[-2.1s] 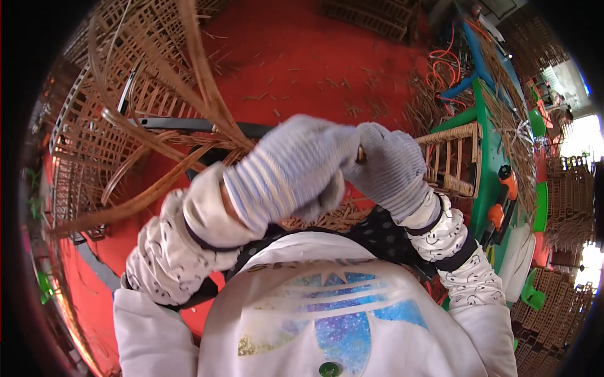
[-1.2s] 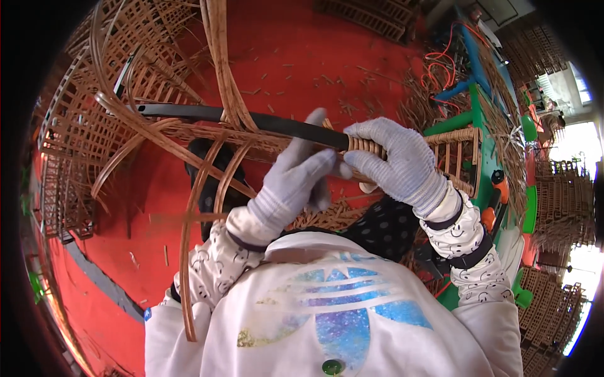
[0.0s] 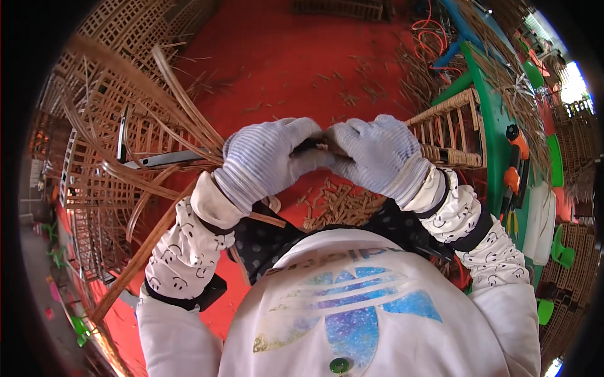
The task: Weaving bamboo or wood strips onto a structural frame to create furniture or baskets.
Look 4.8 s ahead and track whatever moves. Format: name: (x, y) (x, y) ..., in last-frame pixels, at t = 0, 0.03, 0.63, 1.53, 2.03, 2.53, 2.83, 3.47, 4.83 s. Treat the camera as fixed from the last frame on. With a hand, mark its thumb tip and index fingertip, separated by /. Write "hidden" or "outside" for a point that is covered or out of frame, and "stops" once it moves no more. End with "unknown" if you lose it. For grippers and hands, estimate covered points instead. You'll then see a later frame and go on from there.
woven wicker basket frame with black rim: (316, 151) (317, 151) (327, 134) (352, 137) (342, 136) (335, 147) (338, 149) (345, 152) (360, 130)
orange pneumatic staple gun: (516, 158) (516, 158) (516, 158) (516, 159) (535, 150) (486, 160) (467, 158) (367, 146) (523, 169)
left hand: (319, 163)/(315, 136) (320, 161)/(315, 137) (331, 121)/(326, 118) (321, 142)/(321, 147) (344, 141)/(321, 158) (349, 128)/(320, 157) (347, 137)/(321, 159) (346, 143)/(338, 159) (323, 156)/(344, 124)
right hand: (331, 164)/(344, 143) (332, 165)/(344, 141) (404, 140)/(424, 118) (507, 156)/(523, 160) (531, 155)/(530, 153) (513, 209)/(507, 170) (494, 217)/(483, 188) (468, 216)/(450, 189) (511, 174)/(514, 175)

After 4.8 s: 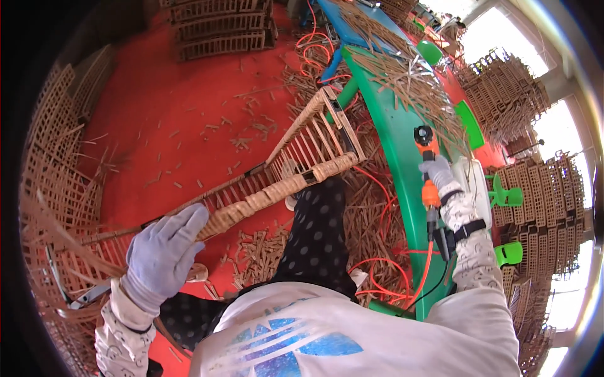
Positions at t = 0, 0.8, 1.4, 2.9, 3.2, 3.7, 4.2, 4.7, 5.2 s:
woven wicker basket frame with black rim: (219, 212) (211, 218) (188, 239) (179, 230) (166, 239) (127, 267) (131, 280) (125, 280) (147, 247)
orange pneumatic staple gun: (428, 162) (410, 136) stops
yellow-handled cutting pliers: hidden (449, 194) (220, 224) hidden (416, 237) (416, 237) (416, 237) hidden hidden
left hand: (195, 250)/(200, 214) (181, 244)/(190, 204) (170, 243)/(191, 220) (171, 181)/(158, 170) (144, 201)/(116, 171) (216, 229)/(180, 211) (223, 241)/(188, 233) (220, 247)/(188, 239) (203, 252)/(193, 223)
right hand: (420, 162)/(425, 161) (435, 201)/(440, 189) (278, 213)/(239, 173) (212, 187)/(196, 142) (188, 119)/(169, 150) (193, 140)/(231, 198) (149, 195)/(187, 267) (121, 163)/(156, 215) (150, 148)/(160, 162)

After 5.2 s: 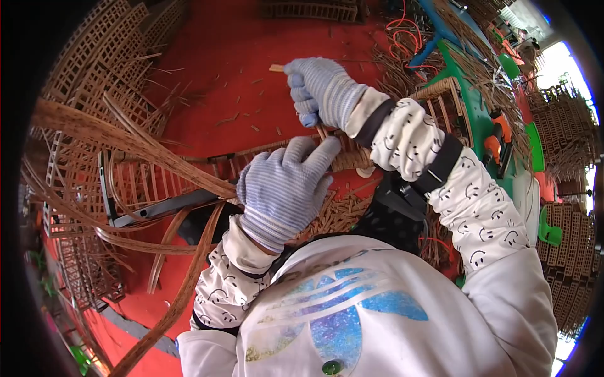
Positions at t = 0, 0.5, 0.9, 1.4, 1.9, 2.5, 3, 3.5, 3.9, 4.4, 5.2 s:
woven wicker basket frame with black rim: (255, 158) (304, 171) (230, 169) (257, 152) (257, 147) (266, 144) (291, 153) (262, 155) (268, 157) (285, 162) (256, 165)
left hand: (323, 177)/(328, 143) (315, 155)/(331, 139) (305, 133)/(303, 125) (304, 164)/(298, 135) (303, 153)/(295, 125) (344, 149)/(328, 160) (325, 97)/(297, 102) (310, 166)/(298, 148) (332, 179)/(318, 143) (313, 114)/(287, 118) (309, 171)/(293, 140)
right hand: (283, 67)/(298, 81) (337, 173)/(335, 141) (334, 135)/(329, 116) (330, 126)/(326, 104) (328, 121)/(325, 101) (330, 129)/(324, 108) (328, 143)/(326, 109) (324, 142)/(316, 122) (321, 142)/(312, 121) (314, 156)/(324, 124) (315, 152)/(313, 137)

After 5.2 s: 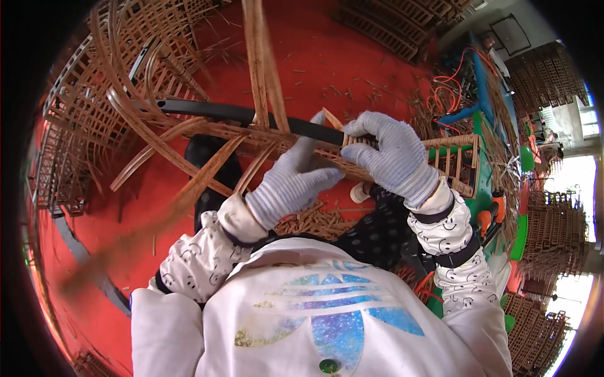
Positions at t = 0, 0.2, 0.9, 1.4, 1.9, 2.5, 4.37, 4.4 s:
woven wicker basket frame with black rim: (288, 137) (291, 136) (319, 141) (319, 152) (349, 153) (340, 151) (223, 133) (224, 132)
orange pneumatic staple gun: (494, 211) (494, 211) (494, 211) (494, 211) (494, 211) (493, 216) (212, 116) (208, 114)
left hand: (336, 164)/(330, 133) (341, 148)/(342, 154) (335, 161)/(341, 126) (333, 141)/(327, 140) (318, 142)/(307, 146) (332, 145)/(323, 147) (355, 142)/(340, 147) (356, 142)/(340, 148)
right hand: (347, 151)/(351, 137) (347, 150)/(351, 136) (331, 151)/(354, 138) (337, 171)/(356, 146) (510, 229)/(508, 229) (485, 212)/(486, 214) (453, 242)/(440, 224) (456, 245)/(441, 230)

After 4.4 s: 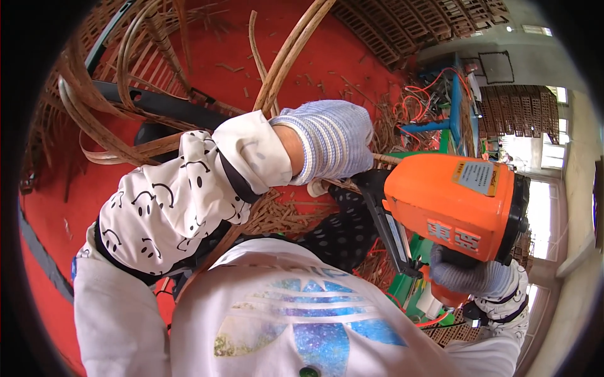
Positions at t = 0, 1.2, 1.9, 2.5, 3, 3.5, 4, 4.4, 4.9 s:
woven wicker basket frame with black rim: (212, 118) (357, 168) (353, 165) (338, 164) (332, 165) (325, 163) (324, 130) (355, 121) (311, 110)
orange pneumatic staple gun: (444, 217) (458, 240) (456, 228) stops
yellow-handled cutting pliers: hidden hidden (415, 274) (450, 206) (376, 174) (404, 164) hidden hidden hidden
left hand: (365, 160)/(344, 161) (317, 186)/(345, 168) (316, 157)/(349, 135) (354, 133)/(347, 131) (362, 141)/(354, 134) (356, 115)/(359, 112) (285, 159)/(273, 154) (335, 147)/(336, 141) (305, 44)/(309, 21)
right hand: (439, 267)/(432, 254) (433, 241)/(439, 240) (409, 279)/(421, 279) (437, 219)/(453, 195) (385, 198)/(395, 156) (400, 185)/(401, 158) (433, 252)/(447, 251) (421, 136)/(436, 119) (347, 66)/(344, 64)

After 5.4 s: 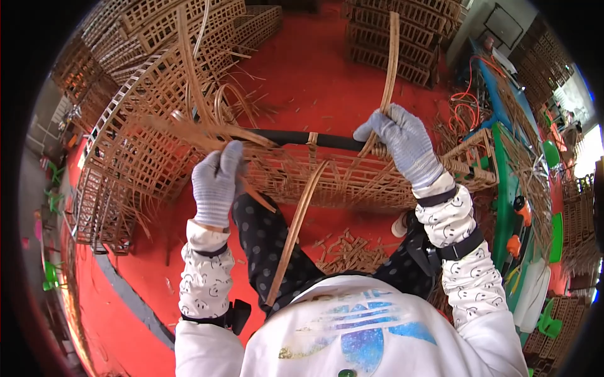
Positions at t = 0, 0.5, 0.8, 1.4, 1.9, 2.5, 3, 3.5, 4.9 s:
woven wicker basket frame with black rim: (326, 174) (340, 182) (361, 188) (364, 191) (371, 197) (301, 195) (295, 192) (358, 203) (326, 187)
left hand: (239, 147)/(249, 164) (207, 130)/(231, 141) (356, 182)/(351, 150) (381, 190)/(351, 169) (381, 211)/(357, 182) (383, 210)/(363, 189) (369, 210)/(376, 184) (369, 189)/(372, 178) (374, 208)/(375, 212)
right hand: (374, 117)/(370, 124) (373, 135)/(364, 143) (434, 154)/(424, 165) (440, 138)/(438, 164) (426, 151)/(419, 178) (418, 127)/(423, 166) (350, 124)/(354, 132) (373, 204)/(377, 182) (371, 184)/(373, 168)

